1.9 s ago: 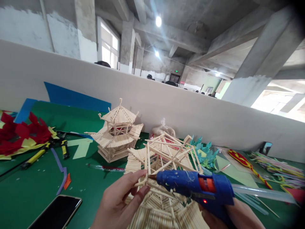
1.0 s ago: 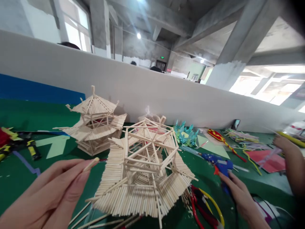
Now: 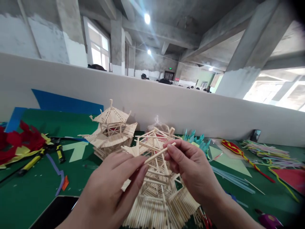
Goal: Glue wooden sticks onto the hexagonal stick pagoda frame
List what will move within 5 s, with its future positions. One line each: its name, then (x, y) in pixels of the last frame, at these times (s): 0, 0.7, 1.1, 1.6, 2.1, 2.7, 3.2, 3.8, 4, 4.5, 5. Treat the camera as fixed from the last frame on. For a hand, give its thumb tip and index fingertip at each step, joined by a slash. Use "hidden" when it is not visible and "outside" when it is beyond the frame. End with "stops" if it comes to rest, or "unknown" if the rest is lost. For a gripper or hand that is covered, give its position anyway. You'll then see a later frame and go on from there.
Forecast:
thin wooden stick: (160, 153) (154, 151) (152, 149) (154, 147) (154, 147) (154, 147) (155, 147) (153, 151) (152, 152) stops
left hand: (145, 172)/(149, 164) (127, 177)/(129, 164) (130, 176)/(134, 163) (135, 168)/(140, 156) (137, 167)/(141, 157) (138, 167)/(141, 159) (139, 168)/(141, 159) (137, 169)/(142, 157) (135, 173)/(139, 155) (134, 173)/(135, 150) (135, 175)/(138, 150)
right hand: (168, 147)/(165, 151) (183, 141)/(180, 137) (175, 139)/(169, 135) (174, 138)/(166, 135) (173, 139)/(165, 134) (173, 139)/(165, 133) (173, 139)/(165, 134) (167, 141)/(164, 136) stops

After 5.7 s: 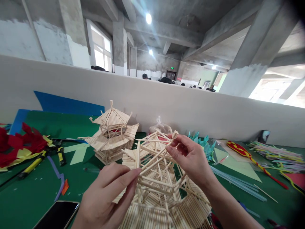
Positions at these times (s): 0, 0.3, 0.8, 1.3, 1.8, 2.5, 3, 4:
thin wooden stick: (154, 160) (154, 159) (163, 152) (165, 147) (166, 144) stops
left hand: (133, 184)/(140, 172) (133, 184)/(142, 172) (155, 155)/(157, 154) (168, 146)/(162, 153) (168, 146)/(168, 156) (167, 145)/(168, 155) (168, 145)/(167, 157) (170, 145)/(171, 154)
right hand: (168, 148)/(167, 142) (168, 148)/(168, 142) (171, 150)/(167, 141) (173, 144)/(165, 137) (172, 144)/(162, 135) (171, 144)/(165, 147) (171, 143)/(170, 152) (172, 145)/(164, 136)

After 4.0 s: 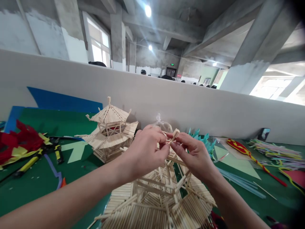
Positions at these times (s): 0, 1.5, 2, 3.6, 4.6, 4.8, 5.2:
thin wooden stick: (168, 143) (168, 142) (160, 154) (153, 157) stops
left hand: (171, 144)/(171, 153) (171, 144)/(172, 154) (162, 145)/(162, 153) (131, 183)/(133, 175) (129, 181)/(136, 178) stops
right hand: (173, 144)/(165, 135) (172, 144)/(169, 151) (172, 145)/(165, 133) stops

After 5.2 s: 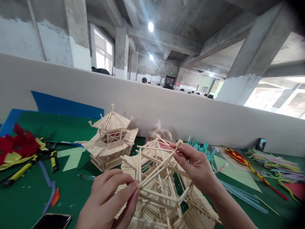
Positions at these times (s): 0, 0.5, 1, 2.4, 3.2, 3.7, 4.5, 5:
left hand: (133, 191)/(141, 190) (133, 191)/(142, 190) (136, 195)/(142, 192) (135, 194)/(141, 192) (136, 198)/(139, 186) (137, 194)/(139, 190) (136, 195)/(139, 188) outside/(105, 223)
right hand: (175, 155)/(168, 145) (175, 155)/(168, 144) (175, 155)/(169, 143) (175, 155)/(168, 144) (175, 155)/(169, 143) (175, 155)/(169, 143) (175, 155)/(169, 145) (227, 174)/(223, 158)

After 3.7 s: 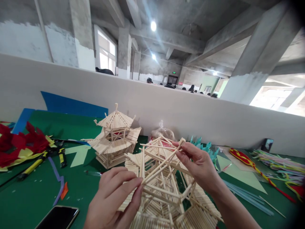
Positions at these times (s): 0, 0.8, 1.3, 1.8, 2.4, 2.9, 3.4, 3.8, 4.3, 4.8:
unfinished hexagonal stick pagoda frame: (162, 184) (162, 184) (162, 184) (162, 184) (163, 184) (162, 186) (160, 187) (159, 186) (160, 187) (167, 193)
left hand: (140, 188)/(143, 185) (140, 189)/(143, 183) (111, 223)/(112, 214) unknown
right hand: (178, 153)/(172, 141) (178, 153)/(172, 143) (229, 172)/(226, 156) outside/(229, 218) (214, 226)/(216, 197) (213, 227)/(215, 198) outside/(213, 213) outside/(211, 226) (211, 213)/(204, 196) outside/(209, 214)

